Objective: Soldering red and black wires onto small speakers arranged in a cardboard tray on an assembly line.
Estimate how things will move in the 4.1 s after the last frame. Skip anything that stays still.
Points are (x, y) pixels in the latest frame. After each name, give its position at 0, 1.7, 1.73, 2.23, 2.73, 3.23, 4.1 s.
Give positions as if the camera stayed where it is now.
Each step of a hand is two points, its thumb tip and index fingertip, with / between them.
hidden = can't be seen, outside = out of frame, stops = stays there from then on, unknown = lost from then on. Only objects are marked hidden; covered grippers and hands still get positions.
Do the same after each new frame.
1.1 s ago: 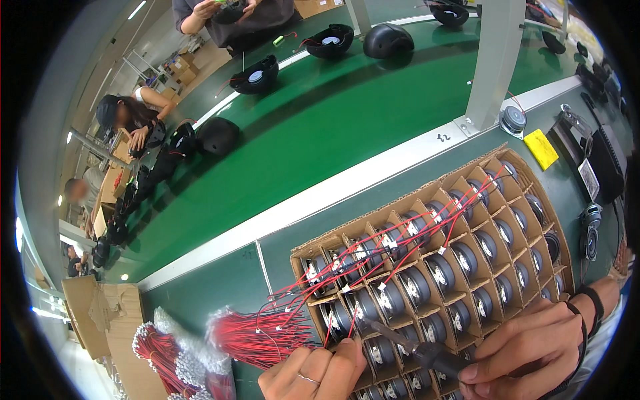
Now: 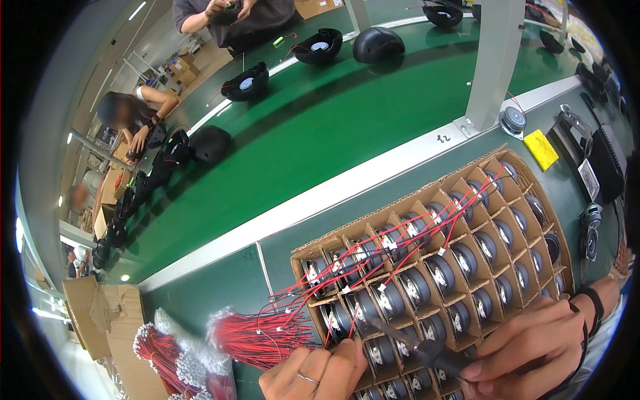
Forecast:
right hand: (467, 387)/(508, 379) (467, 391)/(505, 380) (467, 392)/(505, 380) (468, 388)/(494, 383) (465, 385)/(491, 383) (466, 381)/(498, 380) (466, 382)/(492, 382)

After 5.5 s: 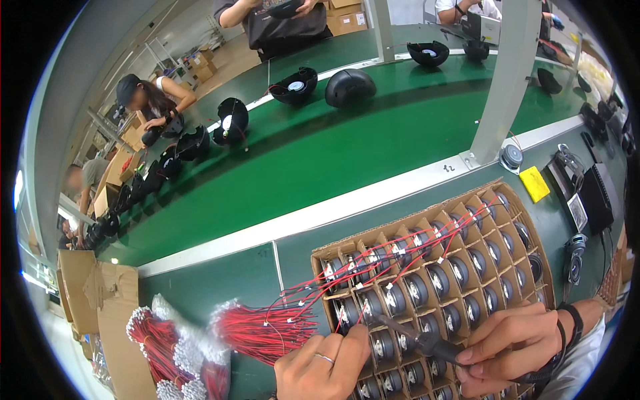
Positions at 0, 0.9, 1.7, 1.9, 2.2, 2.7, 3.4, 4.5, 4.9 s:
right hand: (456, 371)/(486, 367) (457, 373)/(488, 367) (457, 374)/(486, 367) (457, 374)/(487, 365) (457, 373)/(485, 367) (458, 372)/(484, 366) (454, 369)/(469, 366) (455, 371)/(469, 366) (455, 368)/(474, 363)

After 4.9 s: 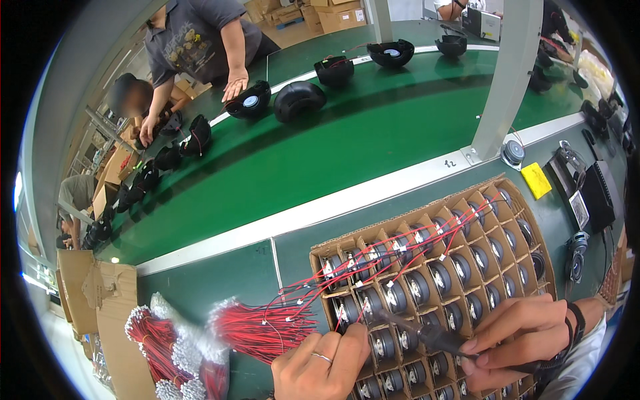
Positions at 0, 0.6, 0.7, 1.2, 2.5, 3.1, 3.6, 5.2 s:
black soldering iron: (431, 336) (439, 327) (439, 322) (442, 321) (442, 319) (445, 318) (441, 324) (426, 344)
right hand: (457, 368)/(476, 363) (462, 361)/(488, 356) (464, 356)/(491, 353) (467, 356)/(493, 350) (469, 357)/(495, 350) (470, 354)/(498, 347) (472, 356)/(496, 349) (460, 372)/(481, 368)

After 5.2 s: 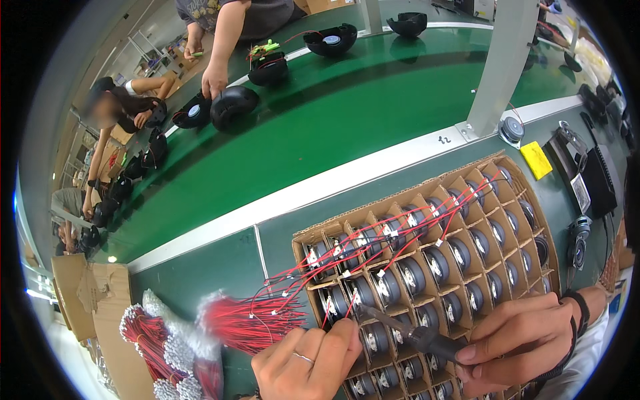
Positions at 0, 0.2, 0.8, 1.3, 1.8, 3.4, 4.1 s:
right hand: (460, 371)/(483, 368) (458, 372)/(481, 369) (457, 371)/(482, 371) (458, 371)/(491, 369) (459, 372)/(488, 370) (466, 371)/(496, 366) (467, 373)/(493, 367)

